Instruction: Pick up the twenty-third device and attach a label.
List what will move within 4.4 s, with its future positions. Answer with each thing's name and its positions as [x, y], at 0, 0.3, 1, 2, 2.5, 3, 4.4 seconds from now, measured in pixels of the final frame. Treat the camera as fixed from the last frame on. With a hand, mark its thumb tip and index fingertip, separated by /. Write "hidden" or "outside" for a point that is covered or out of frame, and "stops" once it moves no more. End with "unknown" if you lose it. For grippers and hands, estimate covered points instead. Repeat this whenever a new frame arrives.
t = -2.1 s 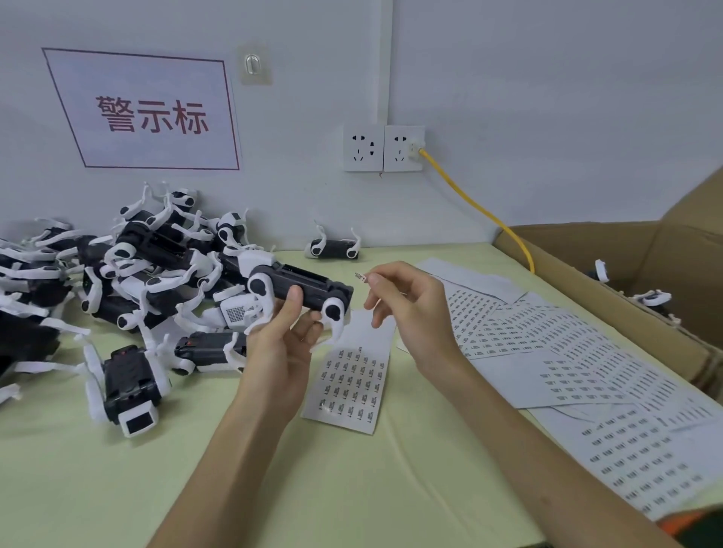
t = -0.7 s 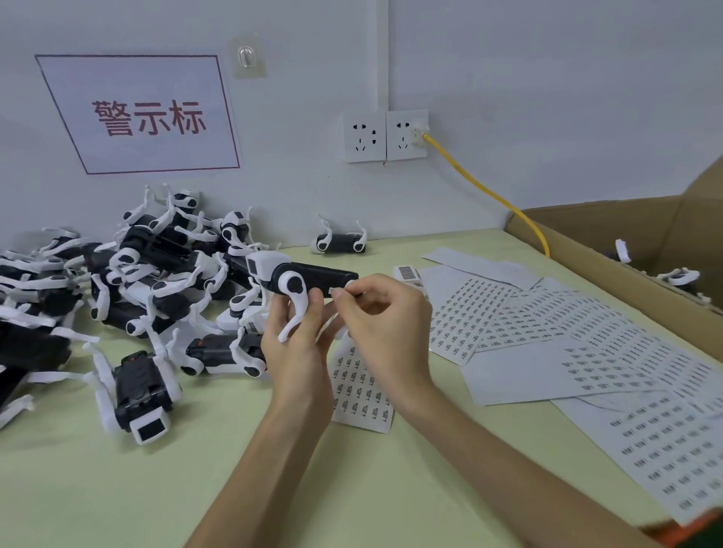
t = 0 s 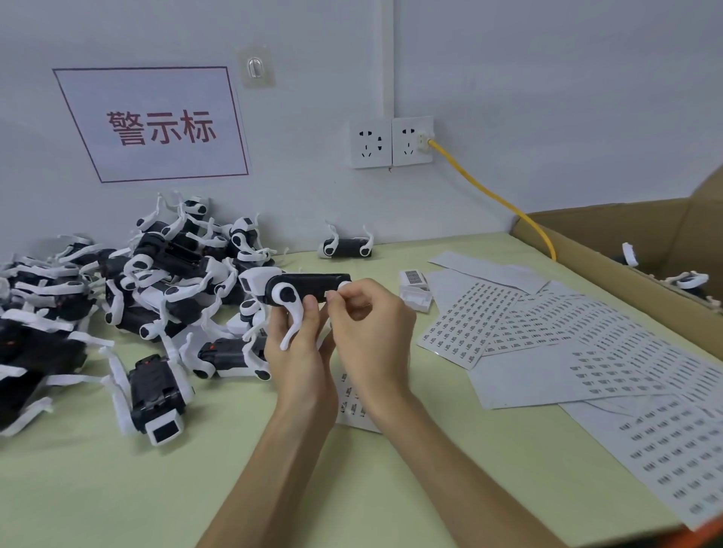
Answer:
left hand: [313, 296]/[307, 299] [310, 294]/[299, 296] [316, 295]/[312, 304] [321, 298]/[322, 303] [299, 294]/[288, 292] [317, 292]/[322, 310] [314, 294]/[319, 301]
right hand: [333, 292]/[333, 295] [329, 295]/[328, 301] [334, 291]/[335, 297] [341, 293]/[344, 306] [360, 278]/[357, 275] [344, 292]/[346, 292] [335, 294]/[347, 285]

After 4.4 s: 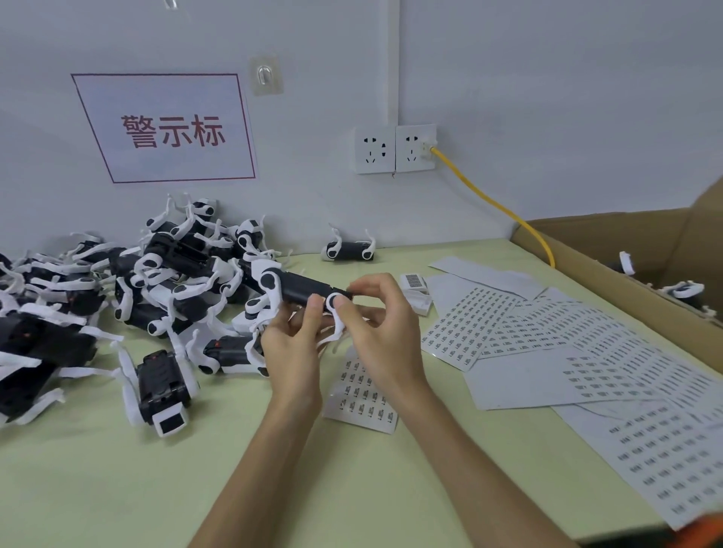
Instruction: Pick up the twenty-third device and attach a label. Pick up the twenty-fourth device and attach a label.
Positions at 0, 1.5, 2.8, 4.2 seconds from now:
black and white robot dog: [256, 315] [256, 315] [330, 296] [362, 321]
left hand: [316, 295]/[321, 302] [377, 352]/[389, 342] [334, 301]/[343, 301] [361, 324]/[372, 326]
right hand: [336, 295]/[348, 287] [411, 273]/[396, 275] [365, 295]/[360, 312] [353, 326]/[357, 313]

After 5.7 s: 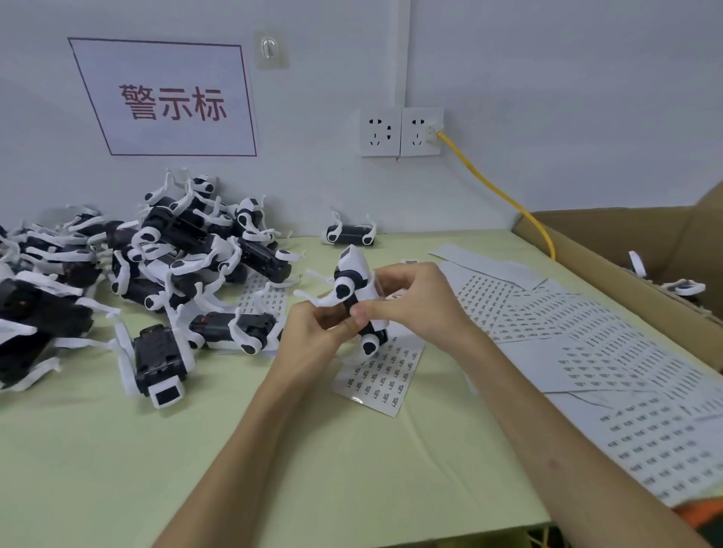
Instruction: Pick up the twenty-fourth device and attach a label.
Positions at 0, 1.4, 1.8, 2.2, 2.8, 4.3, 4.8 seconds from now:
black and white robot dog: [360, 301] [309, 271] [312, 275] [315, 270] [357, 283] [312, 280] [348, 285]
narrow label sheet: [383, 367] [383, 367] [383, 367] [383, 367] [383, 367] [386, 357] [397, 327]
left hand: [365, 314]/[369, 316] [320, 276]/[321, 283] [321, 278]/[322, 284] [325, 276]/[330, 277] [363, 291]/[374, 280] [312, 268]/[326, 287] [344, 283]/[370, 293]
right hand: [352, 312]/[357, 292] [381, 243]/[382, 229] [371, 254]/[359, 255] [349, 276]/[341, 263] [362, 278]/[375, 287] [388, 337]/[391, 289] [388, 284]/[405, 243]

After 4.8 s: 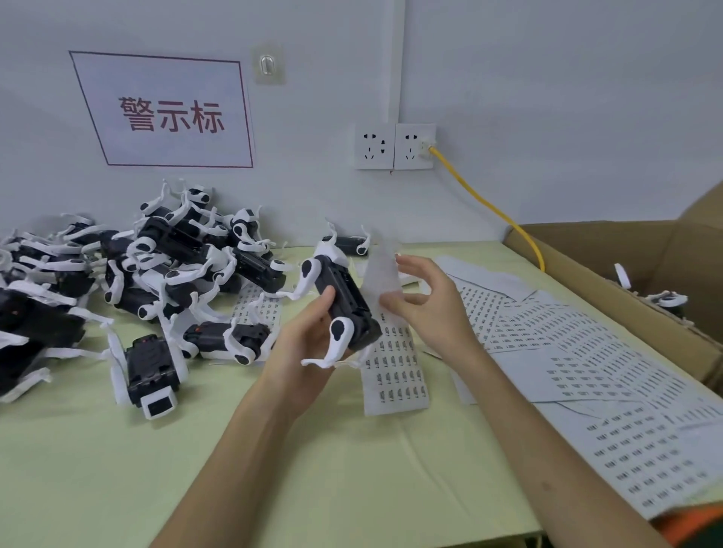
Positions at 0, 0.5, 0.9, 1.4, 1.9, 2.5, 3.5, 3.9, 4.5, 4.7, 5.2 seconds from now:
black and white robot dog: [341, 296] [313, 287] [310, 287] [313, 288] [303, 282] [321, 285] [315, 293] [315, 295] [323, 297] [314, 291] [312, 290]
narrow label sheet: [390, 337] [373, 339] [374, 335] [371, 324] [368, 325] [369, 337] [356, 349] [356, 352] [359, 342] [348, 336] [354, 344]
left hand: [337, 294]/[363, 304] [308, 274]/[340, 280] [305, 276]/[330, 274] [303, 275]/[321, 266] [294, 269]/[313, 262] [314, 280]/[347, 274] [314, 285]/[337, 290] [311, 284]/[340, 295] [332, 292]/[333, 300] [319, 289]/[323, 298] [300, 277]/[335, 275]
right hand: [381, 295]/[397, 255] [364, 306]/[362, 293] [363, 306]/[365, 295] [370, 305]/[371, 300] [362, 301]/[366, 283] [366, 302]/[366, 304] [362, 310]/[361, 312] [362, 312]/[359, 312] [384, 291]/[380, 293] [383, 295]/[379, 297] [374, 296]/[369, 295]

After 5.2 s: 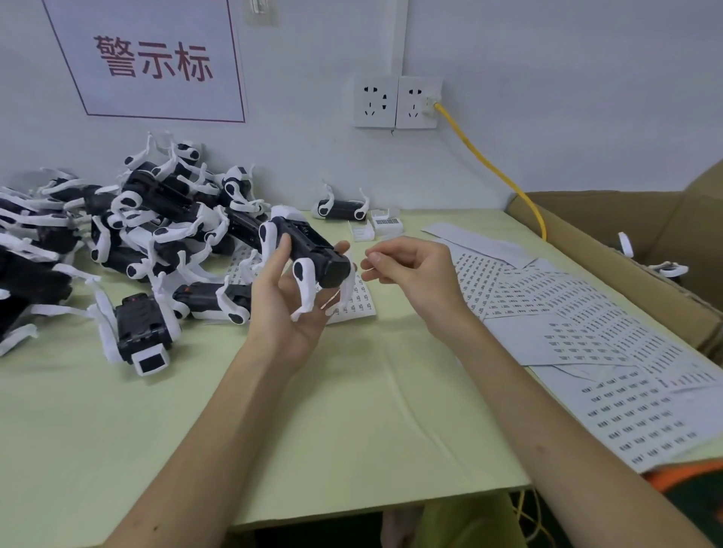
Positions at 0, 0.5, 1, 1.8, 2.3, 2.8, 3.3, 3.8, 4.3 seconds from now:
black and white robot dog: [308, 249] [304, 248] [318, 249] [316, 250] [306, 252] [321, 251] stops
small label sticker: [365, 259] [354, 265] [360, 258] [370, 245] [335, 267] [348, 261] stops
left hand: [295, 234]/[332, 233] [289, 235]/[329, 236] [313, 240]/[342, 246] [321, 240]/[336, 245] [318, 252]/[318, 250] [332, 260]/[318, 264] [334, 265]/[317, 260] [340, 266]/[339, 269] [339, 265]/[339, 270]
right hand: [373, 257]/[368, 255] [369, 265]/[358, 261] [359, 264]/[359, 273] [374, 250]/[374, 253] [350, 268]/[342, 271] [357, 262]/[355, 264] [352, 259]/[354, 266] [352, 259]/[356, 264] [354, 259]/[358, 270]

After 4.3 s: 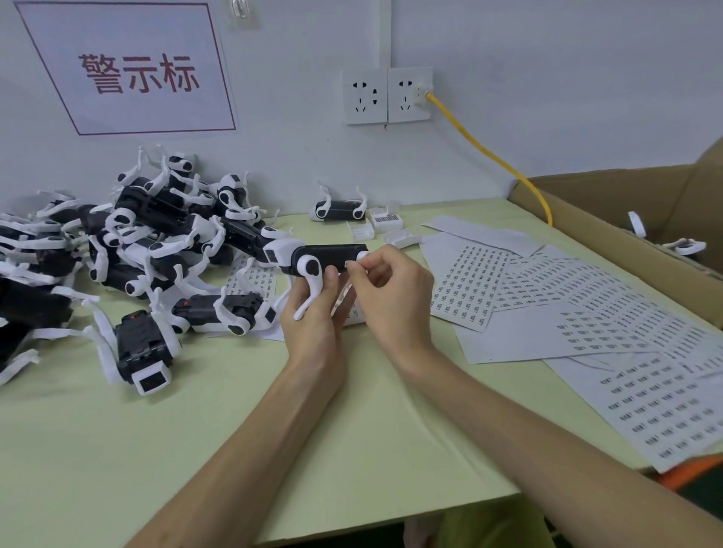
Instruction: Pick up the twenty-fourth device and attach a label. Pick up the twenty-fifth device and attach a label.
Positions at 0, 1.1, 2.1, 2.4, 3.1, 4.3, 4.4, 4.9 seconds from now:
black and white robot dog: [322, 259] [297, 259] [298, 257] [306, 256] [311, 251] [672, 234] stops
left hand: [337, 268]/[338, 273] [325, 265]/[324, 267] [302, 259]/[328, 273] [321, 259]/[332, 267] [318, 261]/[335, 267] [361, 296]/[376, 303] [358, 296]/[372, 303] unknown
right hand: [352, 261]/[358, 272] [344, 272]/[349, 262] [334, 278]/[349, 272] [339, 277]/[357, 273] [332, 273]/[340, 259] [580, 218]/[550, 215] [520, 224]/[497, 222] [240, 331]/[248, 281]

